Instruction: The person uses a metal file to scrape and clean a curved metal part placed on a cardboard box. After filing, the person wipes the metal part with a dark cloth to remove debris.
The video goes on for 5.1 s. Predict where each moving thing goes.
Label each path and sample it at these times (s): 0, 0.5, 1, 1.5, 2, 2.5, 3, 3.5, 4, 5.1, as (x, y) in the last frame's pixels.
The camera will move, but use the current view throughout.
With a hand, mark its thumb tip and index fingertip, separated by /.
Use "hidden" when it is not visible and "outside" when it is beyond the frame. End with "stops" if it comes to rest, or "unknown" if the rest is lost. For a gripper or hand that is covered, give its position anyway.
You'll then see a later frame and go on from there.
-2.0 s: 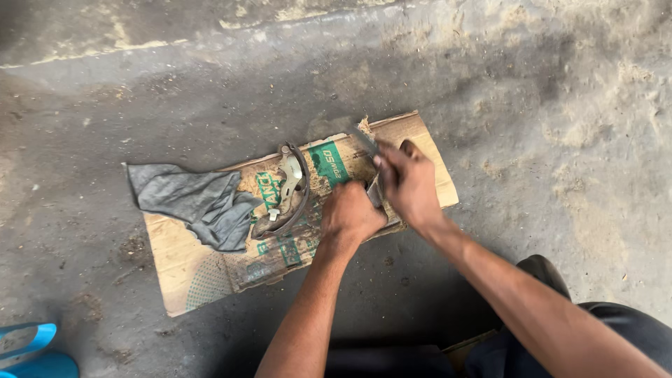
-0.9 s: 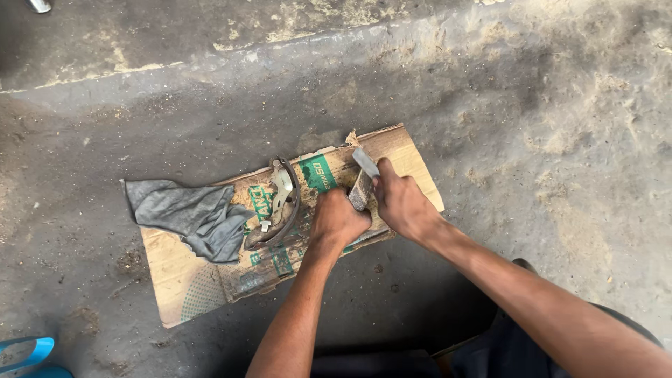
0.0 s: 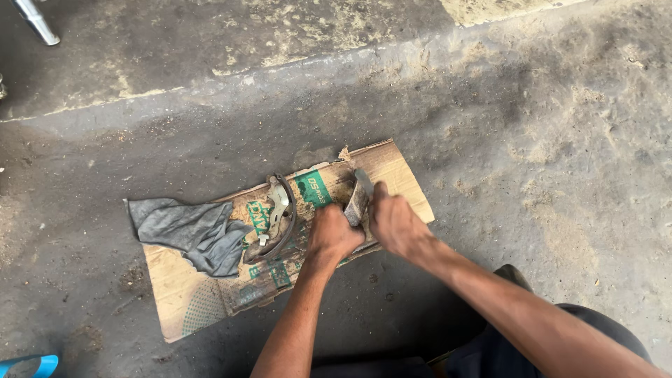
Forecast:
flat metal file: (372, 195) (364, 203) (369, 209) (366, 213) (373, 205) (370, 192) (360, 197) (352, 198) (353, 195) (343, 196)
left hand: (347, 234)/(343, 228) (355, 225)/(343, 226) (341, 231)/(340, 223) (351, 231)/(346, 227) (347, 231)/(346, 227) (351, 226)/(347, 222) (357, 229)/(349, 227) (354, 230)/(348, 223) (356, 219)/(358, 203) (354, 217)/(343, 201)
right hand: (380, 200)/(379, 187) (372, 221)/(373, 201) (383, 221)/(381, 203) (367, 223)/(372, 200) (387, 208)/(390, 194) (380, 197)/(376, 176) (366, 197)/(359, 184) (376, 208)/(354, 196) (376, 207)/(355, 193) (375, 207)/(346, 192)

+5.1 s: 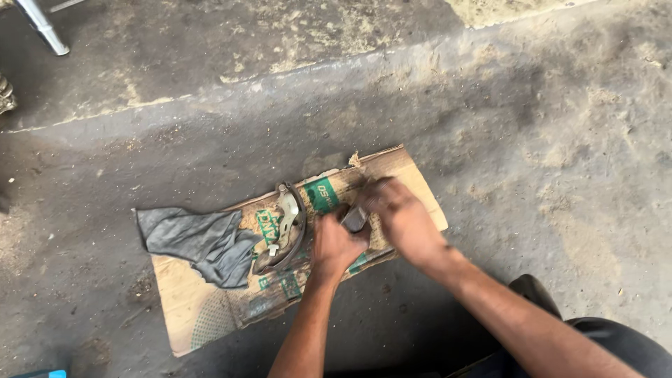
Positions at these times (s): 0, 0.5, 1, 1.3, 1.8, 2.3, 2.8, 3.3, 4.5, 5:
flat metal file: (357, 204) (365, 193) (368, 191) (364, 211) (367, 191) (366, 192) (365, 198) (367, 186) (361, 199) (363, 194)
right hand: (390, 215)/(361, 199) (395, 216)/(381, 190) (398, 208)/(376, 185) (388, 221)/(367, 204) (394, 210)/(379, 186) (389, 216)/(363, 194) (382, 220)/(359, 202) (399, 199)/(378, 172) (376, 217)/(358, 198) (379, 213)/(359, 193)

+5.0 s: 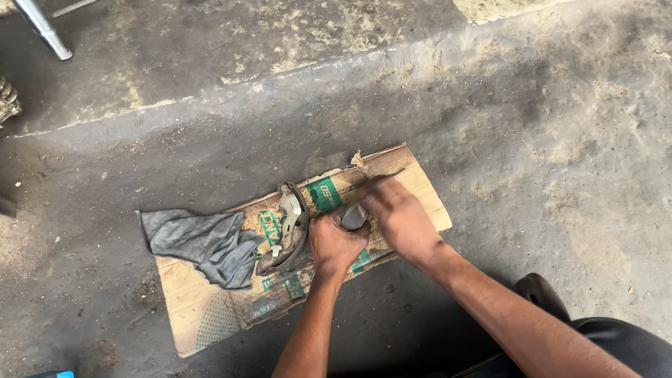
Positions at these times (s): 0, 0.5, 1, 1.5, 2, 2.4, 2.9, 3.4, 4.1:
flat metal file: (365, 193) (376, 178) (374, 185) (372, 186) (372, 179) (366, 187) (381, 177) (430, 227) (380, 194)
curved metal brake shoe: (356, 213) (364, 206) (360, 211) (359, 211) (362, 206) (356, 212) (371, 209) (372, 202) (361, 203)
left hand: (363, 220)/(358, 220) (368, 223)/(356, 214) (365, 221)/(357, 219) (366, 219)/(355, 217) (365, 221)/(355, 214) (363, 222)/(355, 218) (379, 223)/(362, 201) (375, 226)/(357, 191) (343, 206)/(352, 202)
right hand: (381, 212)/(361, 193) (393, 198)/(386, 173) (387, 212)/(359, 198) (386, 208)/(368, 193) (389, 195)/(368, 181) (385, 207)/(365, 185) (388, 179)/(386, 168) (428, 216)/(428, 200) (401, 214)/(388, 184)

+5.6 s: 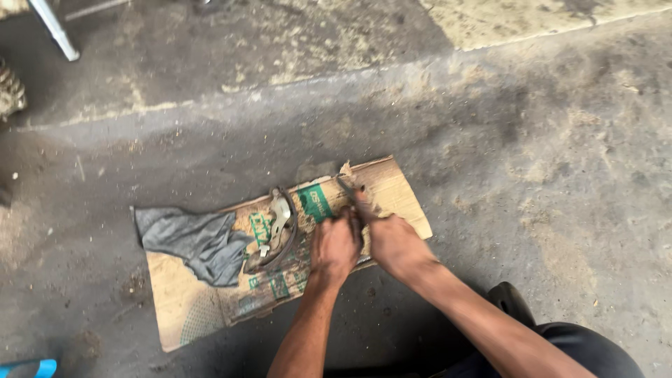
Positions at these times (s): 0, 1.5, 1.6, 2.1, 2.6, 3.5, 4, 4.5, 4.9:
curved metal brake shoe: (356, 218) (351, 205) (351, 208) (351, 210) (352, 209) (352, 207) (352, 208) (344, 206) (352, 207)
left hand: (353, 210)/(351, 221) (345, 201)/(342, 224) (345, 199)/(346, 212) (345, 202)/(347, 215) (341, 202)/(347, 218) (343, 200)/(347, 216) (345, 200)/(349, 221) (335, 197)/(346, 221) (345, 200)/(349, 220)
right hand: (386, 234)/(367, 189) (376, 242)/(371, 195) (370, 243)/(364, 190) (363, 238)/(358, 186) (364, 248)/(363, 191) (372, 243)/(360, 188) (370, 246)/(367, 195) (368, 253)/(364, 201) (368, 240)/(361, 186)

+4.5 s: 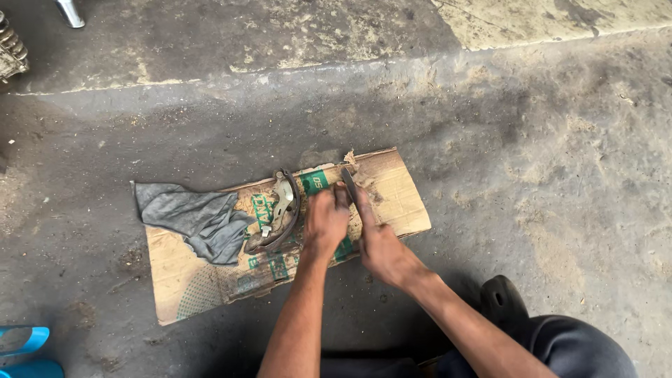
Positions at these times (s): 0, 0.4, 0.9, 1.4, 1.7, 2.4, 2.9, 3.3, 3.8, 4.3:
flat metal file: (353, 194) (358, 190) (355, 192) (357, 204) (360, 212) (358, 194) (359, 196) (357, 192) (360, 198) (357, 184)
right hand: (369, 240)/(369, 190) (371, 227)/(367, 173) (369, 233)/(368, 182) (368, 239)/(365, 187) (371, 240)/(367, 182) (370, 238)/(369, 180) stops

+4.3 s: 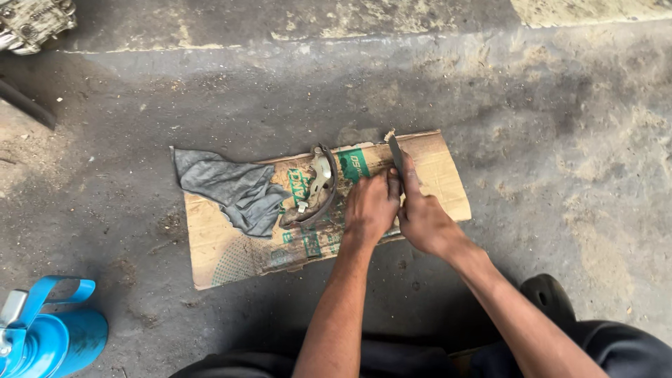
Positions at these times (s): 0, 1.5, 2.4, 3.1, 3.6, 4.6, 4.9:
flat metal file: (400, 168) (404, 173) (403, 174) (407, 191) (402, 171) (401, 174) (397, 169)
left hand: (394, 167)/(395, 184) (398, 181)/(396, 204) (400, 178)/(392, 198) (395, 172)/(390, 197) (397, 173)/(392, 195) (394, 176)/(387, 203) (391, 174)/(391, 197)
right hand: (410, 214)/(416, 160) (410, 221)/(422, 168) (408, 216)/(419, 164) (411, 235)/(418, 176) (407, 217)/(421, 165) (407, 222)/(415, 165) (407, 214)/(410, 156)

